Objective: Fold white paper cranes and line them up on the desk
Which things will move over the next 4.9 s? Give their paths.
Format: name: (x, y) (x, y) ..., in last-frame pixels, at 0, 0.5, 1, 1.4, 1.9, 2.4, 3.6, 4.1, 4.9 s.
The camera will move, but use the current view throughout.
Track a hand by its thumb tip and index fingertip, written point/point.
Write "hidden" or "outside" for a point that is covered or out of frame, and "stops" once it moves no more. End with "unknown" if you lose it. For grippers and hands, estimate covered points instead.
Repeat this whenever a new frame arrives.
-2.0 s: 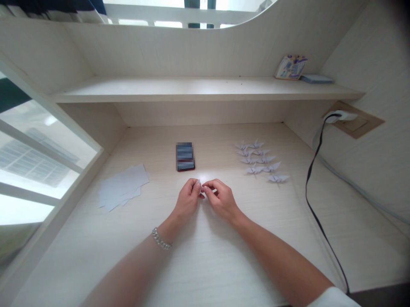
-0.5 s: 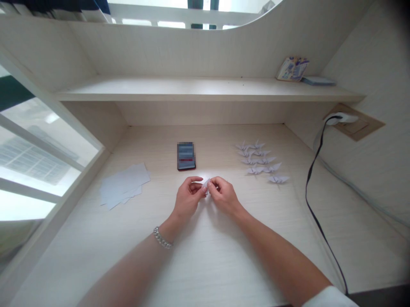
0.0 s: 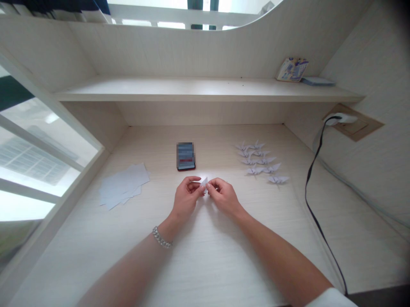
left hand: (205, 187)/(200, 180) (203, 186)/(200, 182) (205, 187)/(204, 184) (205, 186)/(205, 188) (204, 184)/(203, 188) (202, 184)/(199, 179) (202, 186)/(202, 184) (204, 186)/(203, 193) (207, 187)/(206, 195)

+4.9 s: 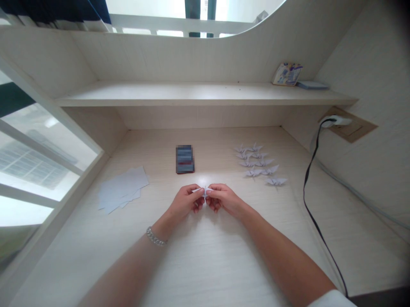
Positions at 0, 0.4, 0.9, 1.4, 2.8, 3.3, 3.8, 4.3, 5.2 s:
right hand: (206, 192)/(208, 198) (209, 186)/(207, 193) (212, 183)/(211, 192) (212, 184)/(210, 191) (213, 187)/(212, 193) (212, 187)/(212, 194) (212, 186)/(211, 193) (213, 186)/(212, 193) (215, 182)/(215, 192)

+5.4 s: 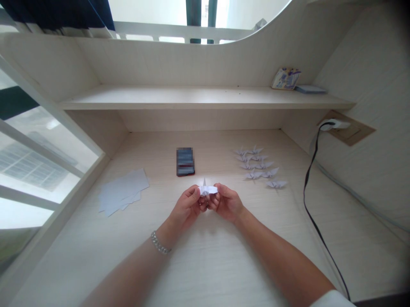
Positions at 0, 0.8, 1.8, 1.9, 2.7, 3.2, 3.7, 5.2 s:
left hand: (200, 189)/(201, 198) (204, 190)/(205, 198) (197, 188)/(194, 197) (197, 189)/(194, 197) (197, 187)/(196, 191) (200, 187)/(200, 191) (194, 185)/(194, 190) (199, 187)/(201, 192)
right hand: (218, 185)/(218, 197) (214, 185)/(214, 192) (213, 183)/(215, 189) (213, 183)/(215, 189) (213, 183)/(215, 189) (214, 181)/(213, 189) (216, 180)/(215, 186) (213, 183)/(213, 185)

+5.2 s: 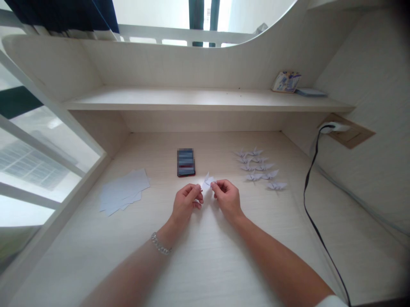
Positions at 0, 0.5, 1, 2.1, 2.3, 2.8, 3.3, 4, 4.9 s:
white paper crane: (206, 183) (206, 184) (208, 182) (257, 185) stops
left hand: (200, 188)/(201, 193) (201, 191)/(200, 194) (201, 189)/(201, 191) (208, 195)/(206, 199) (209, 195)/(206, 200) (208, 196)/(207, 199) (208, 195)/(206, 199) (207, 196)/(204, 200) (131, 186)/(116, 190)
right hand: (214, 183)/(214, 186) (214, 184)/(214, 187) (215, 184)/(214, 187) (263, 187)/(261, 189) (263, 187)/(261, 189) (264, 188)/(262, 190) (263, 189)/(261, 189) (220, 202)/(221, 205) (208, 190)/(206, 196)

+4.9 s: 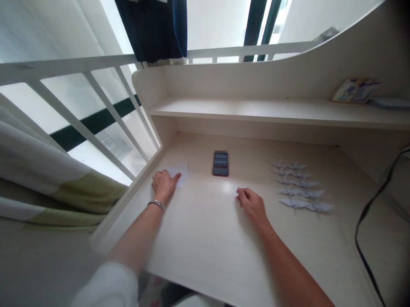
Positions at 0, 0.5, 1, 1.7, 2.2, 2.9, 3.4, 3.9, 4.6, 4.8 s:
white paper square with printed back: (176, 173) (177, 172) (194, 179) (228, 194) (228, 194) (228, 193) (230, 195) (231, 206) (232, 201) (231, 199)
right hand: (240, 190)/(237, 196) (239, 191)/(237, 196) (239, 192)/(236, 195) (238, 195)/(237, 199) (240, 197)/(240, 197) (241, 198)/(240, 197) (242, 199)/(242, 199) (247, 221)/(245, 211) (242, 206)/(240, 206) (242, 204)/(241, 203)

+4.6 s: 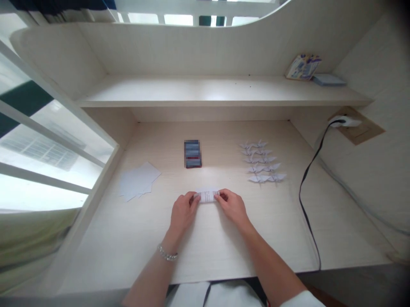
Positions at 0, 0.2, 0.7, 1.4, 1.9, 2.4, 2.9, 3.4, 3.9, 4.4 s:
left hand: (198, 198)/(197, 195) (198, 196)/(196, 192) (194, 206)/(198, 203) (198, 201)/(199, 196) (199, 209)/(204, 206) (208, 216)/(211, 213) (203, 199)/(202, 196) (202, 196)/(197, 190) stops
right hand: (217, 196)/(216, 196) (217, 194)/(216, 193) (218, 205)/(216, 204) (208, 214)/(203, 204) (223, 206)/(215, 203) (223, 214)/(216, 212) (220, 198)/(220, 192) (219, 195)/(224, 192) (221, 194)/(225, 194) (221, 194)/(224, 196)

